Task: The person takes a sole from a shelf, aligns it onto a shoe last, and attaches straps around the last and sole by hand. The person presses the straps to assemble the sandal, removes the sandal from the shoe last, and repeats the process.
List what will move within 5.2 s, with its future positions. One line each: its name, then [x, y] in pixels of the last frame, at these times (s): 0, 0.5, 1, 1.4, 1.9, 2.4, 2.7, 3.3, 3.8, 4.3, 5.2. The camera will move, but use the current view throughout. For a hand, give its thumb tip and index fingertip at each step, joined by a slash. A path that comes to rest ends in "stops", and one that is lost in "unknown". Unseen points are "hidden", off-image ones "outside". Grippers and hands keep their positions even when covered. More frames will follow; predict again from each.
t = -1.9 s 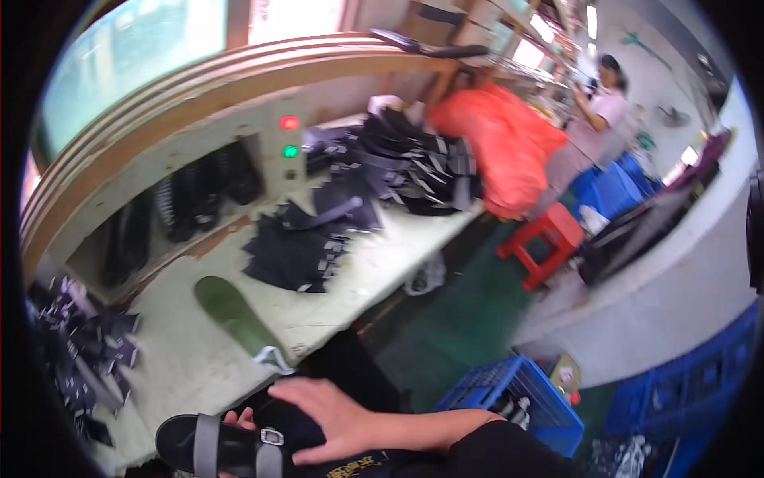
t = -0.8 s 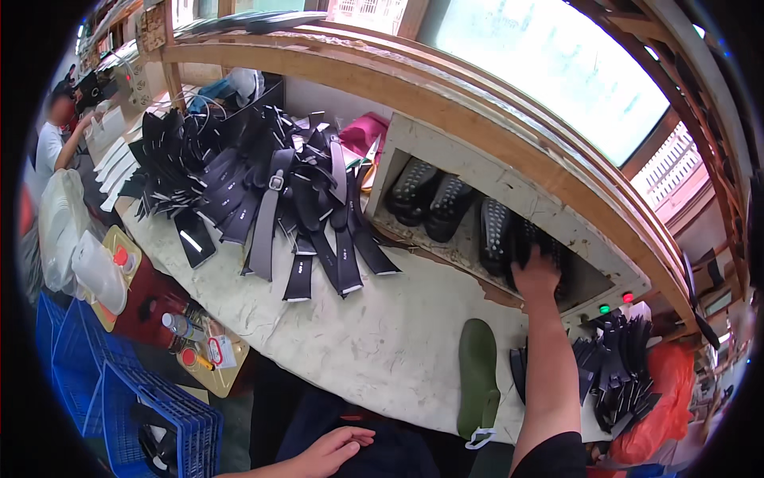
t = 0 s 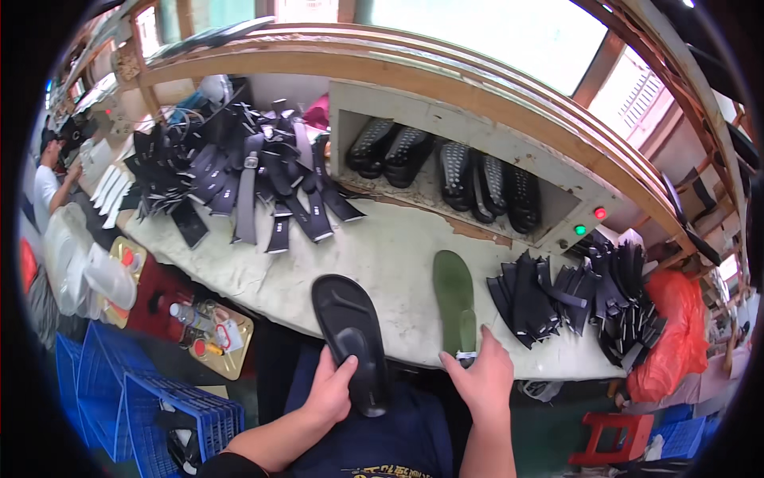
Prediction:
green shoe last with white elastic: [455, 305] [358, 355] [336, 382] [316, 392] [326, 430] [310, 451] [312, 435] [345, 413] [381, 416] [354, 460] [332, 449]
black sole with dotted underside: [352, 342] [321, 330] [358, 362] [336, 371] [335, 413] [323, 428] [322, 415] [377, 405] [424, 391] [395, 399] [337, 411]
plain grey strap with black backing: hidden hidden hidden hidden hidden hidden hidden [542, 307] [453, 384] [414, 414] [347, 455]
left hand: [357, 359]/[349, 337] [343, 358]/[362, 351] [301, 363]/[353, 358] [281, 372]/[329, 356] [295, 413]/[346, 411] [328, 437]/[339, 439] [290, 422]/[335, 425] [301, 395]/[351, 402] [373, 414]/[398, 393] [362, 417]/[391, 404] [313, 417]/[363, 425]
right hand: [458, 354]/[495, 326] [386, 405]/[397, 384] [378, 462]/[396, 459] [395, 420]/[404, 417] [381, 452]/[383, 446] [390, 464]/[406, 462] [492, 403]/[501, 412] [536, 328]/[541, 315] [458, 381]/[458, 378] [320, 387]/[319, 371] [376, 463]/[382, 456]

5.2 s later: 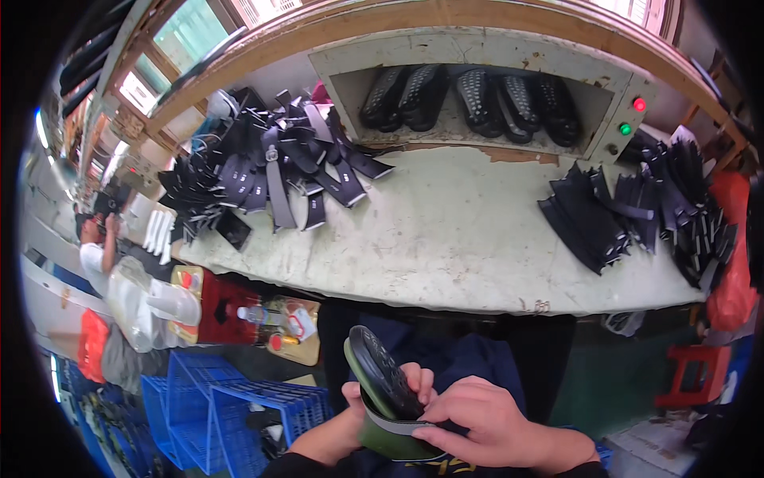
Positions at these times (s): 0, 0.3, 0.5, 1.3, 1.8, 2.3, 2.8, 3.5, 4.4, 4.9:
green shoe last with white elastic: [382, 418] [368, 435] [337, 406] [335, 408] [333, 409] [336, 410] [338, 406] [451, 388] [483, 422] [483, 442]
black sole with dotted underside: [388, 376] [375, 388] [372, 399] [367, 396] [370, 399] [374, 402] [387, 408] [429, 312] [482, 350] [487, 379]
plain grey strap with black backing: [389, 423] [378, 437] [372, 445] [365, 427] [369, 434] [371, 436] [366, 434] [434, 369] [471, 406] [486, 410]
left hand: [361, 386]/[418, 388] [374, 390]/[402, 400] [395, 396]/[399, 407] [421, 413]/[415, 410] [428, 411]/[433, 414] [417, 409]/[431, 406] [411, 404]/[419, 391] [436, 373]/[473, 372] [475, 410]/[460, 395] [488, 423]/[462, 418]
right hand: [421, 431]/[428, 422] [402, 443]/[407, 435] [401, 455]/[402, 445] [387, 434]/[396, 429] [396, 433]/[404, 431] [391, 434]/[395, 429] [383, 423]/[415, 394] [441, 338]/[451, 300] [474, 351]/[488, 341] [498, 363]/[509, 352]

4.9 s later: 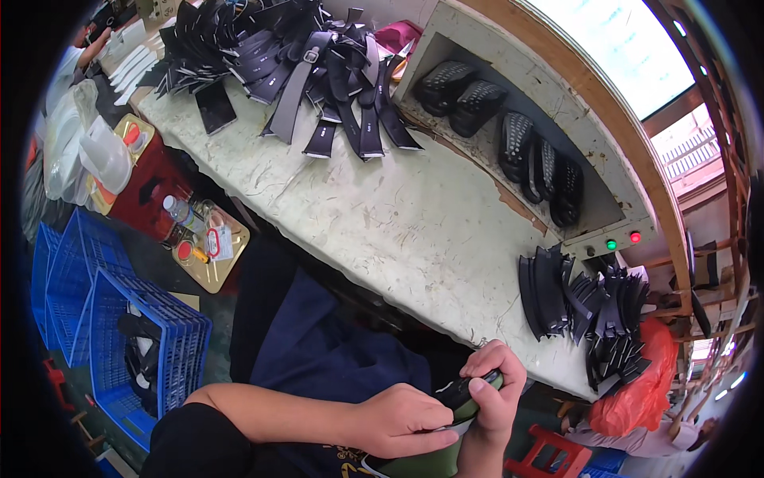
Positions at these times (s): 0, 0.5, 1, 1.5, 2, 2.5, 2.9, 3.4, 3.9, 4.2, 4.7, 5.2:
green shoe last with white elastic: [432, 454] [436, 462] [427, 463] [419, 463] hidden hidden hidden [430, 449] [432, 411] [388, 336] [358, 322] [372, 362]
black sole with dotted underside: [449, 396] [447, 413] [449, 417] [448, 420] [434, 441] [425, 426] [426, 429] [442, 408] [409, 396] [355, 317] [328, 302] [421, 331]
plain grey strap with black backing: [449, 425] [459, 442] [465, 446] [463, 444] [460, 464] [465, 441] [448, 445] [465, 428] [444, 374] [392, 306] [362, 287] [385, 343]
grey strap with metal buckle: hidden hidden hidden hidden hidden [391, 117] [391, 117] [391, 117] [391, 117] [391, 117] [425, 116] [375, 376]
left hand: [452, 438]/[418, 428] [450, 446]/[413, 429] [453, 449]/[423, 436] [459, 441]/[424, 430] [460, 462]/[473, 396] [439, 345]/[449, 381] [474, 361]/[467, 368] [454, 402]/[454, 367] [414, 389]/[426, 373] [361, 333]/[406, 349] [316, 321]/[380, 333] [365, 371]/[386, 371]
right hand: [467, 385]/[475, 377] [472, 407]/[479, 399] [486, 428]/[490, 417] [491, 418]/[492, 412] [494, 439]/[498, 430] [508, 419]/[503, 415] [488, 422]/[486, 417] [496, 395]/[494, 393] [450, 321]/[462, 324] [414, 162]/[427, 143] [456, 162]/[447, 159] [432, 403]/[432, 390]

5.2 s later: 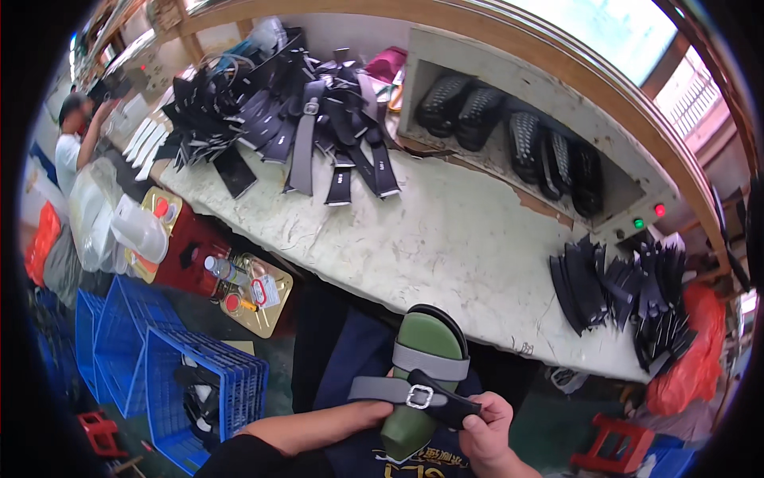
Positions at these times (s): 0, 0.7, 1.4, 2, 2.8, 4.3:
green shoe last with white elastic: [419, 382] [378, 401] [367, 424] hidden hidden hidden
black sole with dotted underside: [462, 347] [398, 382] [381, 377] [390, 380] [392, 378] [387, 388]
plain grey strap with black backing: [430, 363] [380, 368] [359, 376] [370, 370] [371, 391] [369, 392]
grey strap with metal buckle: [419, 396] [366, 427] [361, 430] [366, 423] [364, 430] [365, 436]
left hand: [412, 391]/[434, 389] [350, 402]/[413, 371] [343, 406]/[407, 366] [389, 378]/[419, 384] [399, 383]/[423, 391] [331, 379]/[415, 389]
right hand: [475, 413]/[475, 401] [413, 443]/[415, 440] [411, 448]/[414, 450] [400, 460]/[415, 458] [414, 452]/[420, 457] [413, 459]/[412, 457]

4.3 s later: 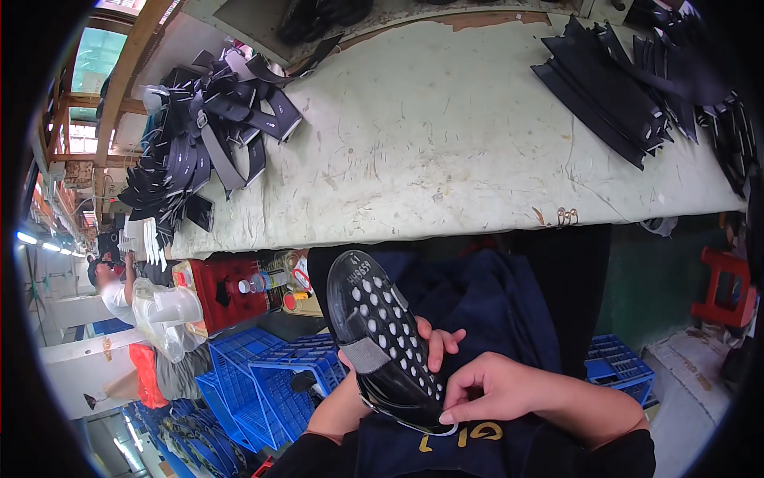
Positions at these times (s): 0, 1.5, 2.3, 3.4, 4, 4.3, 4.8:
green shoe last with white elastic: hidden [487, 358] [481, 340] hidden hidden hidden hidden
black sole with dotted underside: [387, 342] [456, 345] [449, 330] [437, 319] [455, 319] [469, 315] [459, 320]
plain grey strap with black backing: [364, 355] [477, 328] [478, 309] [455, 272] [473, 268] [487, 258] [482, 269]
grey strap with metal buckle: [384, 404] [500, 429] [477, 374] [482, 369] [495, 367] [513, 354] [514, 364]
left hand: [322, 354]/[422, 331] [434, 360]/[469, 288] [436, 367]/[476, 306] [446, 335]/[459, 292] [465, 328]/[464, 285] [477, 318]/[472, 276] [463, 340]/[458, 285]
right hand: [444, 421]/[450, 415] [525, 393]/[515, 257] [485, 379]/[519, 358] [481, 386]/[511, 402] [483, 381]/[508, 385] [499, 365]/[505, 362] [498, 381]/[502, 375]

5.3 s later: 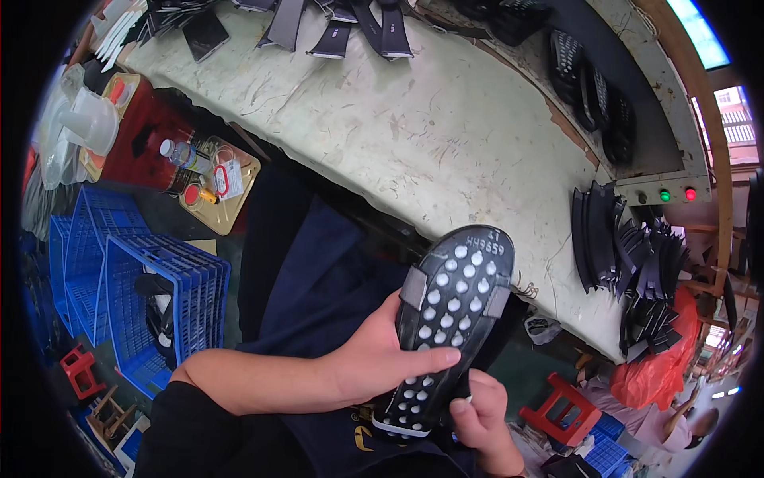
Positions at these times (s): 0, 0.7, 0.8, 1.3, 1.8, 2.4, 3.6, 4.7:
black sole with dotted underside: [446, 329] [445, 313] [444, 313] [424, 321] [419, 321] [425, 325] [406, 313] [335, 298]
plain grey strap with black backing: [497, 302] [499, 268] [498, 268] [472, 287] [465, 287] [471, 293] [449, 278] [363, 250]
grey strap with metal buckle: [463, 390] [479, 366] [475, 366] [442, 374] [439, 378] [433, 377] [415, 374] [375, 324]
left hand: [460, 350]/[443, 297] [461, 316]/[449, 279] [462, 323]/[444, 277] [441, 341]/[415, 279] [437, 338]/[413, 281] [442, 345]/[411, 280] [419, 334]/[403, 278] [365, 342]/[371, 306]
right hand: [445, 407]/[435, 396] [476, 372]/[443, 368] [473, 372]/[442, 373] [432, 387]/[435, 395] [429, 390]/[431, 399] [418, 387]/[437, 405] [440, 374]/[466, 321] [368, 412]/[440, 330]

